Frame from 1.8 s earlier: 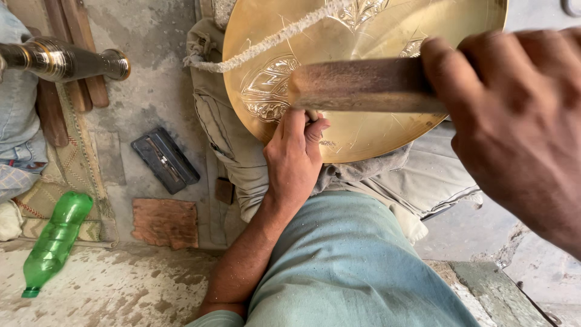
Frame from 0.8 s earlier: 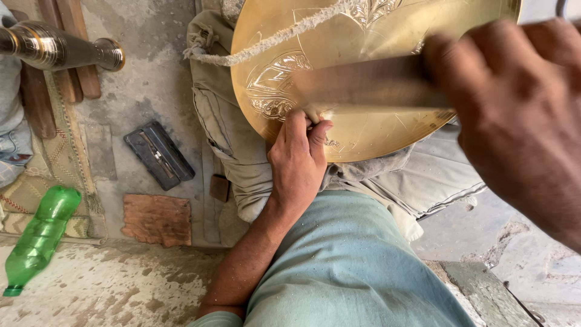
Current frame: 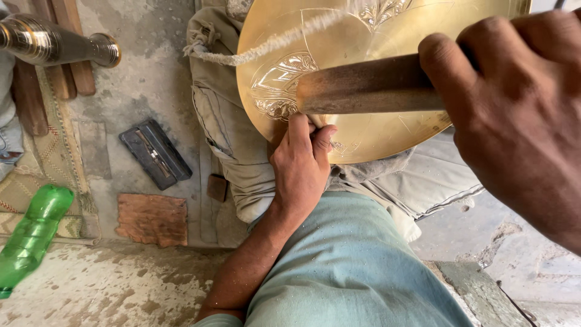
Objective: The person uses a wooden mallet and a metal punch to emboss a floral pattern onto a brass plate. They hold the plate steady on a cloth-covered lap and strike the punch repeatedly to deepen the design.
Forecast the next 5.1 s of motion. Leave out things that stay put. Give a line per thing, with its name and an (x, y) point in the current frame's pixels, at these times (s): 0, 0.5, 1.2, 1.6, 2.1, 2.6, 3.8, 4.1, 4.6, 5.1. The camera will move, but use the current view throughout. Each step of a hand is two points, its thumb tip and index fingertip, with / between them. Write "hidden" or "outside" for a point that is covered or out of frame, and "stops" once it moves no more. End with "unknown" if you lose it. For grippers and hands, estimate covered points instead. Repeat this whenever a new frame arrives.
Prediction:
wooden mallet: (399, 84) (399, 90) (409, 121) (549, 130) (535, 137) (544, 136) (448, 74) (348, 96) (379, 73) (402, 58)
metal punch with wooden handle: (317, 121) (320, 125) (257, 128) (203, 139) (242, 133) (285, 107) (286, 119) hidden hidden hidden
left hand: (333, 126)/(314, 128) (336, 129)/(318, 129) (289, 140)/(275, 134) (220, 137)/(194, 125) (260, 133)/(243, 121) (302, 103)/(286, 98) (303, 117)/(286, 112) (299, 127)/(294, 120) (309, 111)/(296, 108) (324, 105)/(307, 106)
right hand: (462, 79)/(438, 32) (457, 88)/(432, 51) (496, 139)/(475, 86) (507, 146)/(525, 137) (489, 145)/(503, 140) (503, 145)/(535, 134) (508, 97)/(525, 25) (457, 86)/(436, 14) (469, 74)/(427, 3) (486, 65)/outside

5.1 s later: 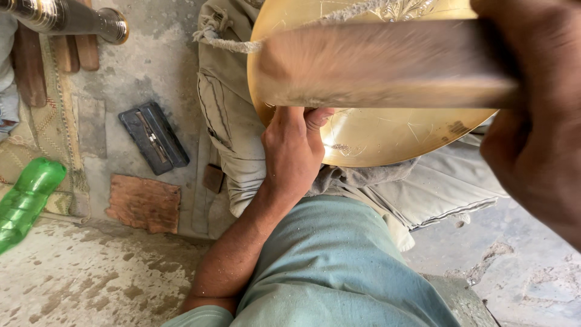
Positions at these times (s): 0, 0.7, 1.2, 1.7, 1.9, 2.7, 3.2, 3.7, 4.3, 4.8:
wooden mallet: (418, 65) (431, 76) (437, 81) (447, 89) (462, 60) (437, 93) (431, 91) (426, 96) (422, 60) (404, 71)
metal punch with wooden handle: hidden (321, 109) (330, 109) (334, 111) (336, 103) (335, 116) (335, 116) (329, 118) stops
left hand: (331, 106)/(313, 105) (335, 111)/(320, 94) (342, 114)/(328, 97) (347, 120)/(333, 99) (347, 119)/(335, 94) (348, 123)/(333, 104) (348, 126)/(331, 106) (344, 125)/(323, 106) (345, 129)/(323, 110) (347, 131)/(322, 116)
right hand: (503, 82)/outside (516, 87)/(488, 22) (528, 90)/(497, 39) (536, 101)/(507, 47) (534, 98)/(512, 44) (527, 104)/(503, 42) (520, 102)/(493, 36) (504, 108)/(476, 55) (509, 90)/(466, 34) (482, 91)/(446, 35)

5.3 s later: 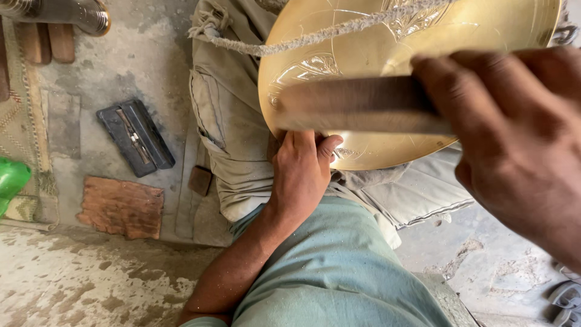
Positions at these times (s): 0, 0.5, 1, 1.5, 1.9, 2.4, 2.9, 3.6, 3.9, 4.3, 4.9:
wooden mallet: (390, 104) (480, 118) (489, 140) (482, 85) (438, 81) (438, 73) (420, 71) (404, 84) (398, 51) (389, 94) (384, 72)
metal punch with wooden handle: (323, 135) (222, 147) (322, 97) (329, 97) (323, 92) (318, 94) (311, 95) (299, 107) (297, 105) (290, 124) (298, 117)
left hand: (342, 140)/(316, 135) (248, 143)/(227, 134) (325, 113)/(326, 76) (323, 111)/(332, 79) (326, 112)/(328, 74) (320, 112)/(319, 78) (317, 112)/(308, 80) (315, 116)/(297, 98) (312, 117)/(293, 102) (308, 125)/(291, 122) (314, 126)/(297, 116)
right hand: (460, 103)/(432, 54) (502, 155)/(522, 106) (447, 183)/(476, 164) (457, 133)/(495, 106) (468, 124)/(496, 60) (476, 119)/(502, 53) (470, 115)/(486, 49) (468, 106)/(465, 39) (470, 92)/(458, 26) (447, 91)/(432, 33) (474, 111)/(462, 42)

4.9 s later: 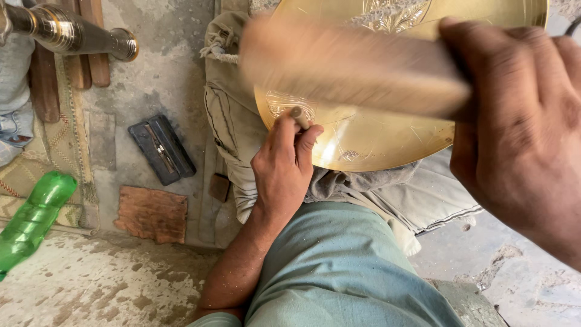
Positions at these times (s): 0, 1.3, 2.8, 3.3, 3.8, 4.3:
wooden mallet: (381, 71) (397, 79) (348, 106) (331, 119) (375, 79) (357, 74)
metal punch with wooden handle: (304, 122) (307, 118) (306, 145) (302, 163) (314, 139) (315, 136)
left hand: (320, 129)/(303, 120) (322, 128)/(304, 122) (320, 145)/(303, 150) (321, 152)/(304, 155) (331, 143)/(312, 139) (333, 140)/(314, 139)
right hand: (479, 103)/(456, 35) (457, 75)/(447, 23) (430, 116)/(406, 48) (431, 116)/(388, 57) (470, 96)/(431, 45) (446, 106)/(425, 57)

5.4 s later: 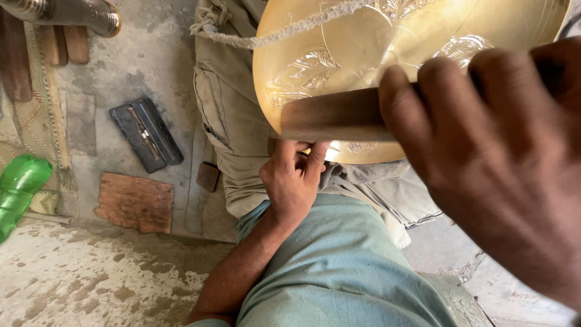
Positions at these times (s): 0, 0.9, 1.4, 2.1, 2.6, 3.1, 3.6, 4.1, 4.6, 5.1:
wooden mallet: (377, 114) (366, 137) (377, 143) (544, 153) (467, 161) (467, 158) outside (415, 79) (379, 65) (390, 31)
metal punch with wooden handle: (310, 145) hidden hidden (212, 151) (240, 141) (289, 110) (299, 97) (304, 112) (303, 105) (309, 103)
left hand: (324, 144)/(310, 143) (328, 155)/(316, 147) (338, 162)/(323, 153) (228, 143)/(217, 142) (257, 138)/(249, 137) (305, 110)/(290, 99) (317, 96)/(303, 90) (319, 102)/(303, 101) (324, 105)/(307, 106) (331, 104)/(312, 105)
right hand: (429, 113)/(400, 45) (427, 126)/(386, 64) (425, 128)/(382, 75) (497, 167)/(519, 161) (441, 173)/(466, 174) (439, 168)/(464, 169) (509, 141)/(556, 114) (491, 81)/outside (466, 64)/(439, 10) (476, 64)/outside

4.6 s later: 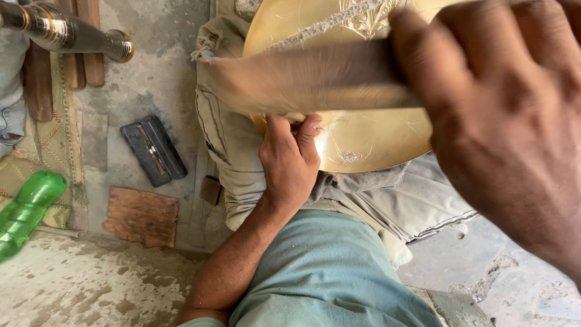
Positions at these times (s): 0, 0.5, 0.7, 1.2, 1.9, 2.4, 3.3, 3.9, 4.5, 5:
wooden mallet: (359, 76) (366, 45) (372, 60) (400, 51) (420, 57) (437, 70) (414, 51) (423, 73) (422, 90) (422, 78)
metal punch with wooden handle: (298, 118) (302, 116) (307, 116) (312, 114) (319, 114) (333, 128) (331, 128) (336, 127) (331, 132) (324, 129)
left hand: (317, 118)/(301, 119) (323, 117)/(306, 118) (327, 119)/(310, 113) (332, 121)/(313, 118) (339, 125)/(319, 116) (350, 131)/(334, 124) (350, 133)/(333, 126) (353, 134)/(337, 127) (347, 135)/(333, 127) (344, 134)/(327, 126)
right hand: (440, 73)/(407, 25) (450, 72)/(419, 10) (462, 76)/(431, 15) (459, 73)/(440, 6) (505, 88)/(464, 33) (518, 90)/(482, 23) (484, 86)/(463, 33) (482, 79)/(469, 29) (483, 78)/(467, 39) (503, 96)/(489, 23)

